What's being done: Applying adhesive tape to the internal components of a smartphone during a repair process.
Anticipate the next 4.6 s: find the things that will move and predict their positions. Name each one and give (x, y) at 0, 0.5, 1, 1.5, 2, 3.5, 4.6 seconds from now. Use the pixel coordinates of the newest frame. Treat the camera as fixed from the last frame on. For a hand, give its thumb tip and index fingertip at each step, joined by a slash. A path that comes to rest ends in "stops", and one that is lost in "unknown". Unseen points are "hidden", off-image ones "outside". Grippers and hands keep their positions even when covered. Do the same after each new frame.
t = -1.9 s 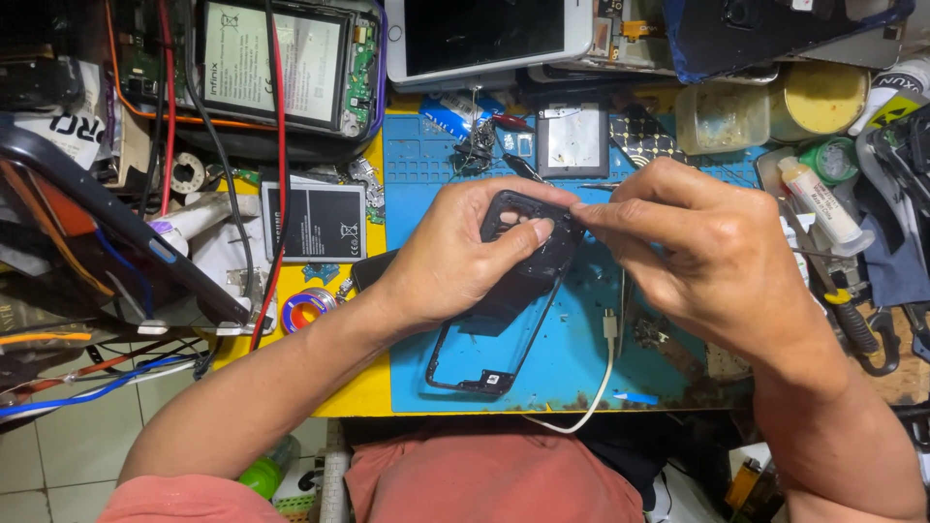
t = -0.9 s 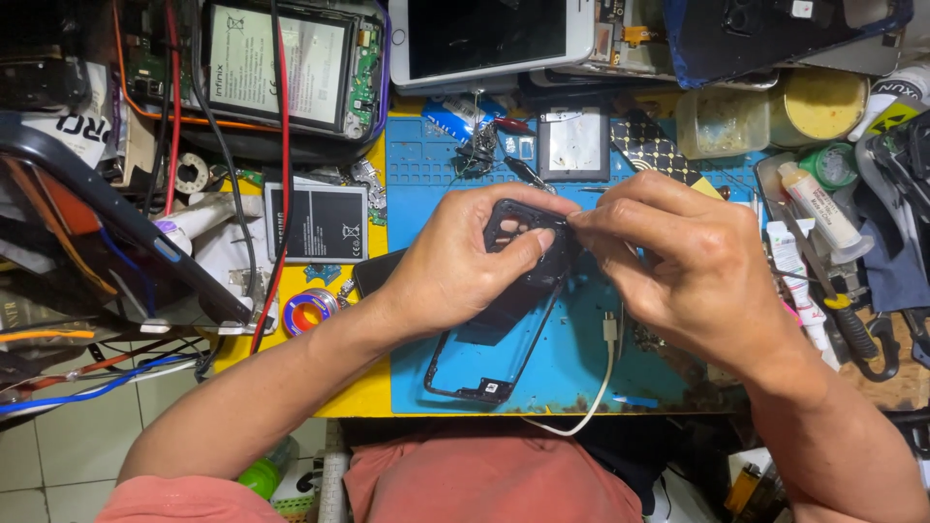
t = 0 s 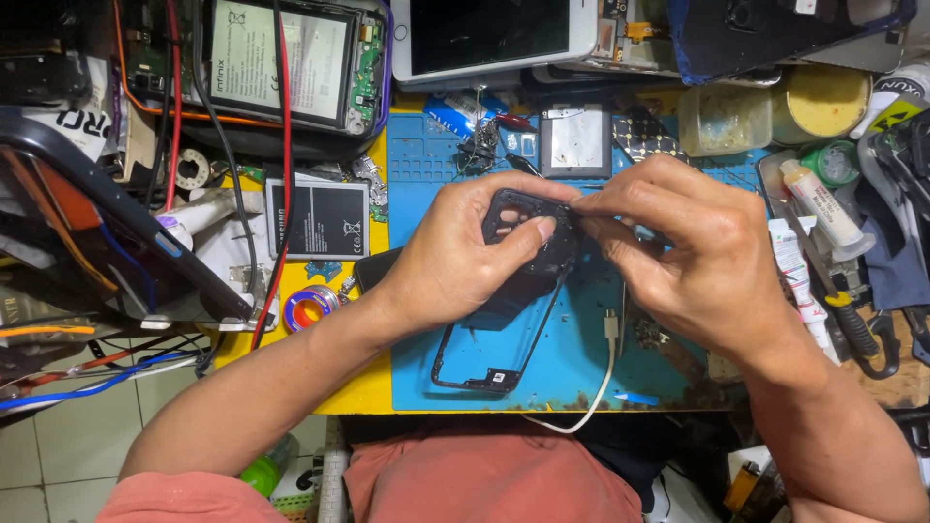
right hand: (591, 216)/(583, 215) (592, 212)/(569, 196) (644, 191)/(635, 174) (588, 220)/(578, 201) (580, 227)/(575, 221) (583, 221)/(571, 197) (569, 217)/(559, 202)

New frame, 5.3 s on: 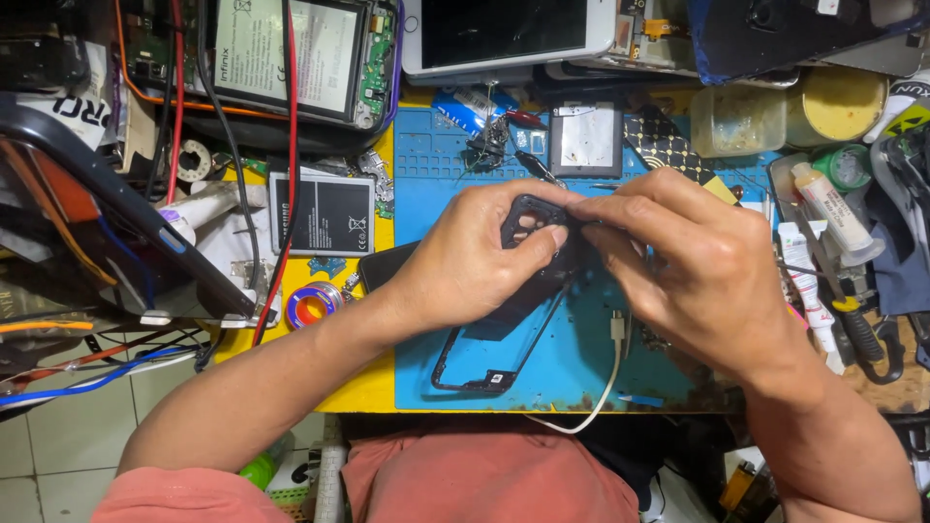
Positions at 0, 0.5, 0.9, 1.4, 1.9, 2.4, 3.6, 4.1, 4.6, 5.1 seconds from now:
right hand: (589, 225)/(580, 204) (581, 222)/(575, 220) (591, 229)/(573, 207) (582, 217)/(574, 216) (582, 219)/(570, 208) (594, 221)/(584, 197) (586, 208)/(576, 204) (625, 185)/(627, 177) (587, 222)/(584, 212) (577, 220)/(579, 212)

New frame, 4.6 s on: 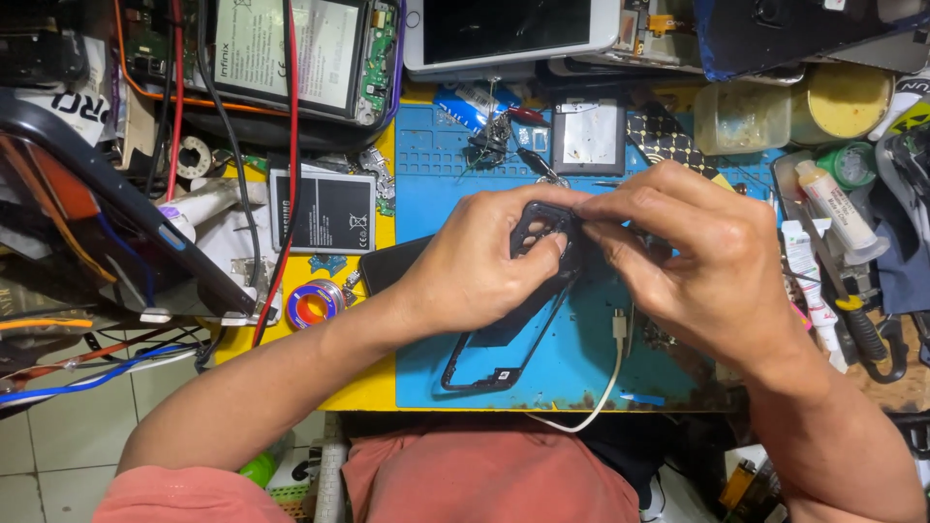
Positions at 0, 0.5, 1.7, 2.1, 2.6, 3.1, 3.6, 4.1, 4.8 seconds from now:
left hand: (557, 238)/(595, 209) (557, 237)/(592, 213) (560, 231)/(595, 193) (556, 233)/(594, 207) (557, 220)/(591, 187) (550, 232)/(594, 196) (548, 233)/(590, 201) (545, 226)/(590, 186) (567, 232)/(586, 204)
right hand: (590, 220)/(587, 209) (580, 217)/(582, 210) (615, 197)/(617, 188) (590, 214)/(578, 199) (599, 218)/(592, 214) (592, 212)/(581, 195) (593, 210)/(574, 198) (581, 232)/(574, 223) (638, 167)/(646, 165)

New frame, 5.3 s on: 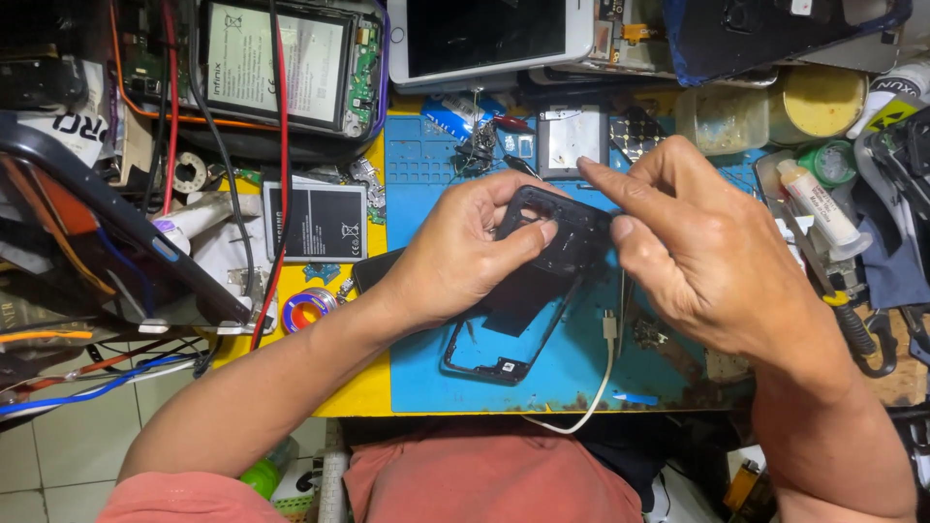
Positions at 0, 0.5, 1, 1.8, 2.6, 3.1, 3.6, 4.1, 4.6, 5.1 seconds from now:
black plastic phone midframe: (527, 283) (515, 287) (513, 293) (510, 287) (510, 285) (521, 289) (539, 273) (553, 252) (541, 259) (535, 235)
left hand: (554, 225)/(569, 210) (554, 224)/(539, 242) (548, 230)/(528, 245) (540, 222)/(520, 240) (543, 220)/(527, 235) (540, 222)/(541, 230) (542, 215)/(563, 204) (571, 242)/(589, 223) (554, 209)/(575, 212) (547, 201)/(570, 195)
right hand: (624, 225)/(590, 164) (582, 219)/(584, 207) (576, 216)/(567, 206) (579, 205)/(565, 195) (586, 211)/(579, 205) (608, 178)/(611, 161) (638, 169)/(630, 134) (617, 212)/(619, 176) (689, 170)/(651, 115) (615, 205)/(596, 184)

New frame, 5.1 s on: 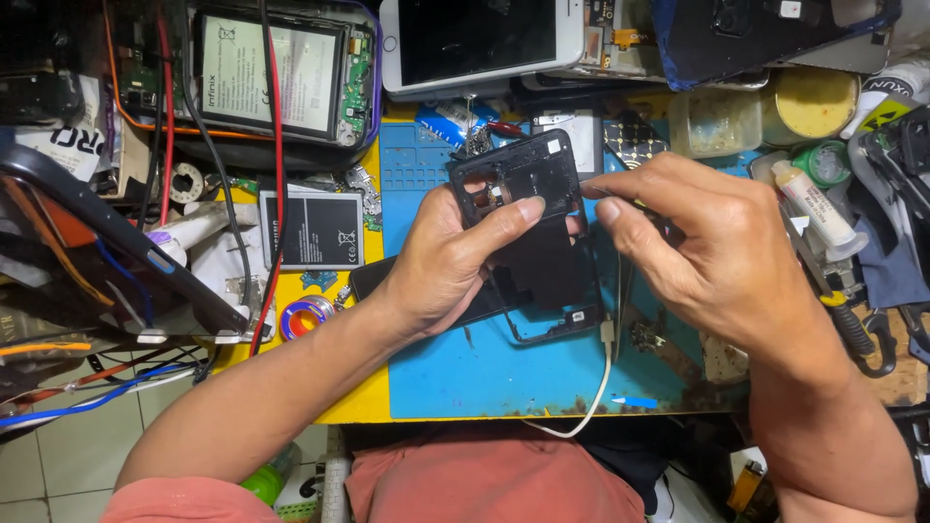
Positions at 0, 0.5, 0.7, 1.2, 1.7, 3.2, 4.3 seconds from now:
black plastic phone midframe: (529, 240) (561, 260) (569, 269) (560, 271) (554, 267) (547, 277) (547, 268)
left hand: (540, 206)/(563, 199) (535, 203)/(539, 148) (555, 220)/(550, 218) (542, 208)/(557, 207) (544, 207)/(552, 215) (546, 212)/(553, 228) (535, 197)/(554, 202)
right hand: (607, 209)/(589, 188) (607, 227)/(600, 216) (602, 235)/(594, 225) (628, 231)/(579, 198) (596, 235)/(574, 211) (565, 250)/(562, 234) (580, 224)/(566, 213)

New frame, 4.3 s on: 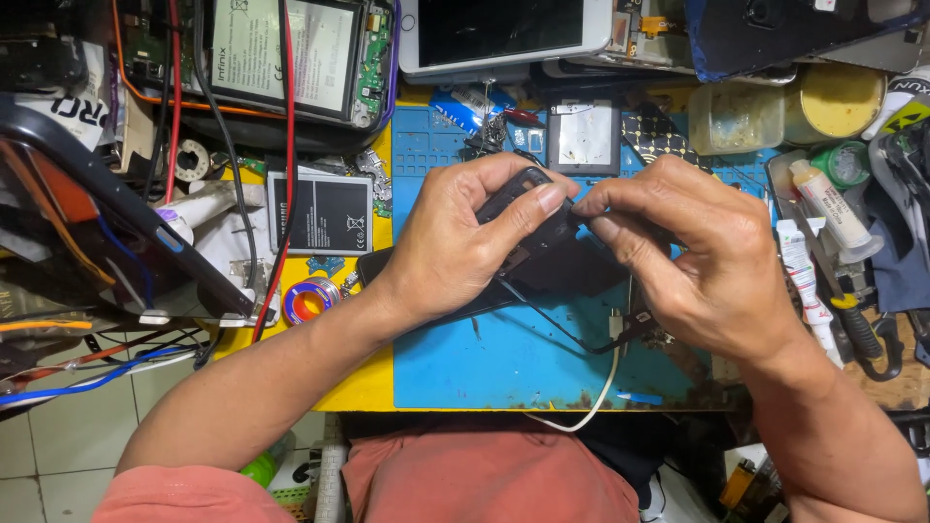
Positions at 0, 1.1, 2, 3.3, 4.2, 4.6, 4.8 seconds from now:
black plastic phone midframe: (564, 261) (559, 254) (568, 248) (565, 127) (499, 229) (562, 132) (554, 144)
left hand: (556, 188)/(573, 195) (545, 183)/(573, 190) (544, 188)/(575, 178) (556, 219)/(513, 127) (524, 245)/(528, 210) (466, 182)/(457, 128) (509, 212)/(488, 171)
right hand: (600, 217)/(586, 206) (589, 212)/(576, 200) (628, 191)/(617, 183) (668, 190)/(675, 165) (605, 227)/(589, 214) (667, 190)/(671, 171) (660, 177)/(667, 155)

